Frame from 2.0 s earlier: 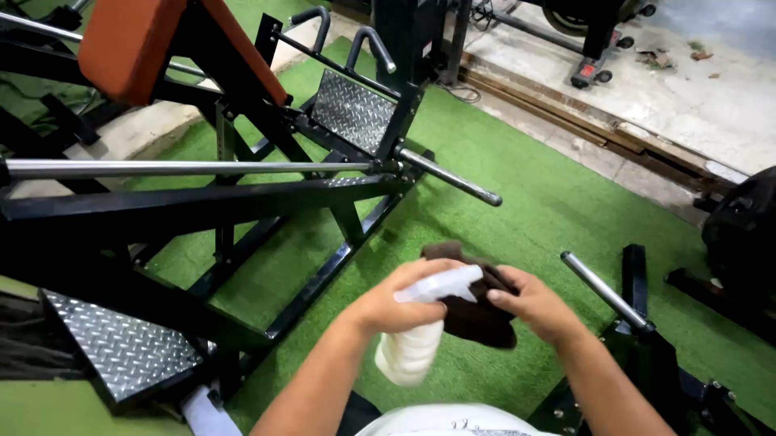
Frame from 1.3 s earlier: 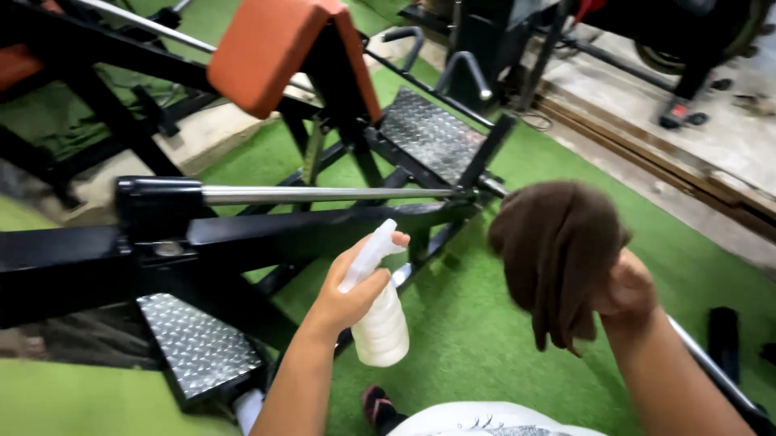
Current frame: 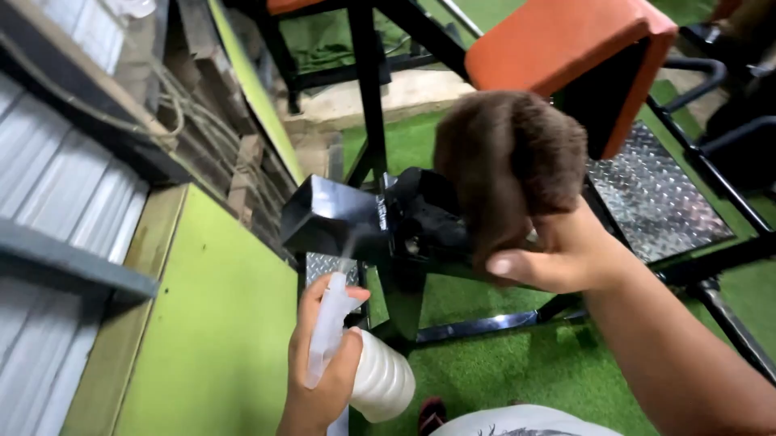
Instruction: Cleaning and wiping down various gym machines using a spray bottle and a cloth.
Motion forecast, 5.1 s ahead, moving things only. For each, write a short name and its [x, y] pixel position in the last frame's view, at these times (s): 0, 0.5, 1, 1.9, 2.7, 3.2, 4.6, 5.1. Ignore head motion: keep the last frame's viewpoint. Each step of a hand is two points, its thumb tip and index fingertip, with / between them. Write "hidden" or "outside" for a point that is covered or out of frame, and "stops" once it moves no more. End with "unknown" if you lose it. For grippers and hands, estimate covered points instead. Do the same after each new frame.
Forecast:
white spray bottle: [361, 361] [333, 381] [324, 390] [329, 406] [356, 394] [374, 391] [439, 374] [450, 376]
brown cloth: [507, 163] [407, 202] [386, 213] [424, 254] [519, 229] [496, 273] [545, 310] [462, 234]
left hand: [350, 335]/[339, 278] [314, 364]/[274, 304] [303, 371]/[258, 315] [304, 381]/[262, 328] [336, 361]/[310, 311] [357, 361]/[335, 308] [438, 342]/[429, 285] [443, 348]/[432, 291]
right hand: [502, 264]/[488, 158] [306, 253]/[310, 149] [345, 264]/[316, 238] [427, 302]/[393, 277] [539, 231]/[522, 201] [484, 285]/[509, 238] [563, 274]/[563, 265] [452, 261]/[470, 218]

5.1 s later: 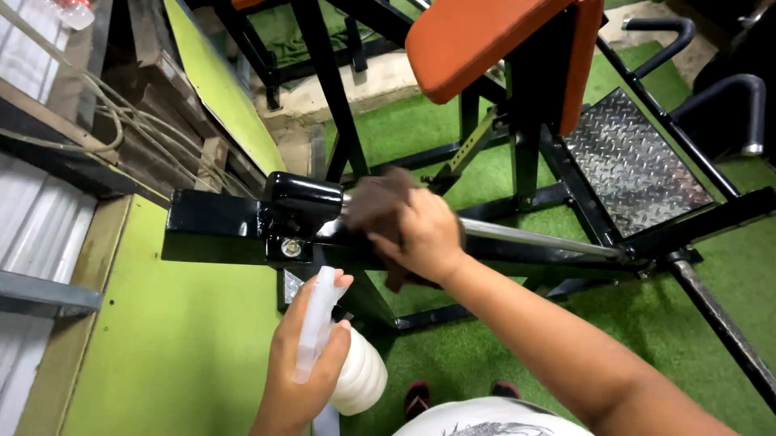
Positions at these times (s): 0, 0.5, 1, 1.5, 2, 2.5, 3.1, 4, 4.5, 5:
white spray bottle: [347, 357] [378, 358] [450, 326] [465, 280] [468, 253] [483, 258] [513, 332] [559, 305] [587, 290] [582, 282]
brown cloth: [383, 216] [537, 239] [449, 240] [549, 253] [551, 262] [484, 250] [559, 288] [603, 310] [726, 237] [735, 237]
left hand: [341, 331]/[332, 275] [374, 331]/[369, 278] [449, 307]/[444, 259] [461, 264]/[461, 216] [475, 246]/[485, 208] [484, 265]/[507, 240] [508, 327]/[503, 311] unknown
right hand: [376, 243]/[388, 199] [527, 235]/[524, 220] [451, 244]/[455, 223] [546, 259]/[550, 241] [534, 272]/[532, 268] [464, 287]/[461, 268] [545, 284]/[559, 279] [601, 318]/[597, 310] [699, 226]/[710, 229] [725, 218]/[744, 220]

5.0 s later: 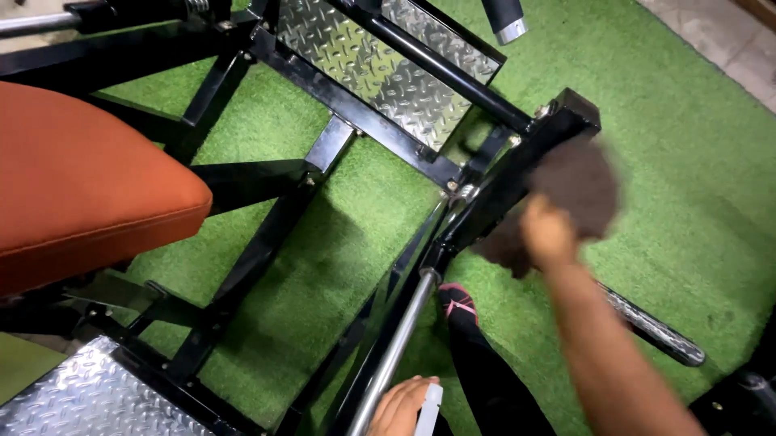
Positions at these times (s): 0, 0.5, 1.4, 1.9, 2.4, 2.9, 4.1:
white spray bottle: [428, 412] [416, 426] [442, 434] outside outside outside outside
brown cloth: [564, 200] [502, 153] [610, 311] [546, 264] [546, 256] [633, 325] [376, 409]
left hand: [425, 405]/[427, 385] [420, 421]/[418, 398] [446, 427]/[448, 405] outside/[466, 414] outside/[466, 420] outside outside
right hand: [540, 175]/[563, 159] [465, 222]/[464, 176] [622, 315]/[642, 275] [537, 280]/[552, 237] [551, 290]/[568, 246] [647, 338]/[673, 313] outside/[355, 414]

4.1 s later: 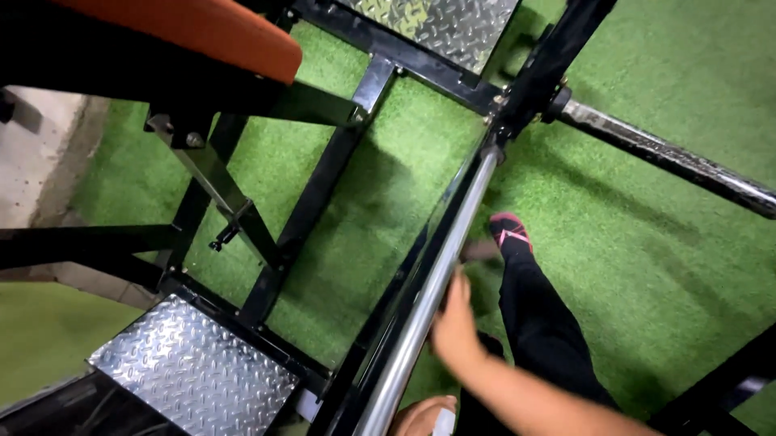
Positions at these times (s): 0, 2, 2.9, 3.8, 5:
white spray bottle: [444, 423] [490, 296] outside hidden hidden
brown cloth: [477, 252] [470, 229] hidden outside outside
left hand: [428, 411]/[446, 403] [477, 294]/[482, 283] outside unknown
right hand: [427, 295]/[456, 259] [470, 203]/[463, 207] unknown

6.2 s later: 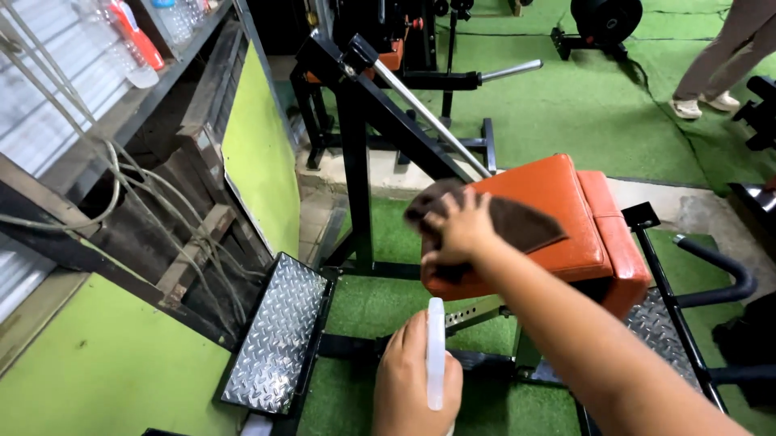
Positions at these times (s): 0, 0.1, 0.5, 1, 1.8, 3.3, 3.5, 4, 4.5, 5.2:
white spray bottle: [436, 375] [436, 374] [429, 376] [473, 395] [599, 339] [600, 319] [601, 317] [595, 317] [581, 325] [565, 314]
brown cloth: [485, 224] [478, 243] [532, 226] [602, 201] [597, 197] [617, 231] [623, 202] [573, 334] [572, 372] hidden
left hand: [442, 353]/[427, 308] [443, 352]/[427, 306] [432, 338]/[417, 301] [484, 348]/[485, 306] [631, 321]/[651, 278] [611, 303]/[626, 270] [613, 302]/[625, 269] [602, 299]/[617, 267] [593, 304]/[616, 269] [584, 298]/[615, 258]
right hand: [426, 267]/[429, 215] [425, 280]/[423, 242] [520, 249]/[522, 227] [596, 223]/[605, 206] [611, 199]/[594, 196] [613, 254]/[609, 260] [615, 221]/[604, 208] [566, 301]/[559, 318] [582, 343]/[577, 357] [529, 289]/[534, 277]

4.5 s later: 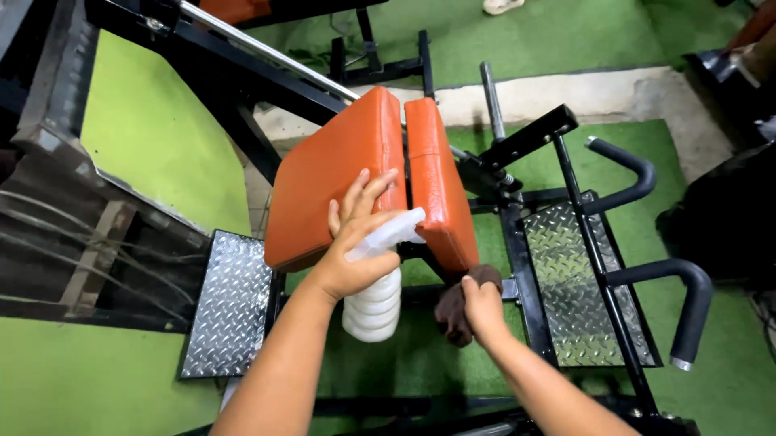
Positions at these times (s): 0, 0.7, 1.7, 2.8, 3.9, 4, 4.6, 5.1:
white spray bottle: [373, 291] [354, 283] [363, 282] [319, 392] [313, 339] [313, 339] [311, 335] [321, 361]
brown cloth: [461, 305] hidden hidden [420, 286] hidden hidden hidden [405, 271]
left hand: [391, 264]/[415, 219] [374, 261]/[405, 210] [383, 261]/[415, 214] [338, 357]/[338, 335] [322, 329]/[315, 301] [321, 330]/[313, 302] [320, 327]/[313, 299] [334, 334]/[329, 306]
right hand: [468, 276]/[469, 289] [379, 242]/[384, 228] [404, 248]/[409, 230] [425, 284]/[442, 290] [377, 262]/[371, 246] [379, 267]/[373, 251] [380, 268]/[375, 252] [405, 252]/[411, 249]

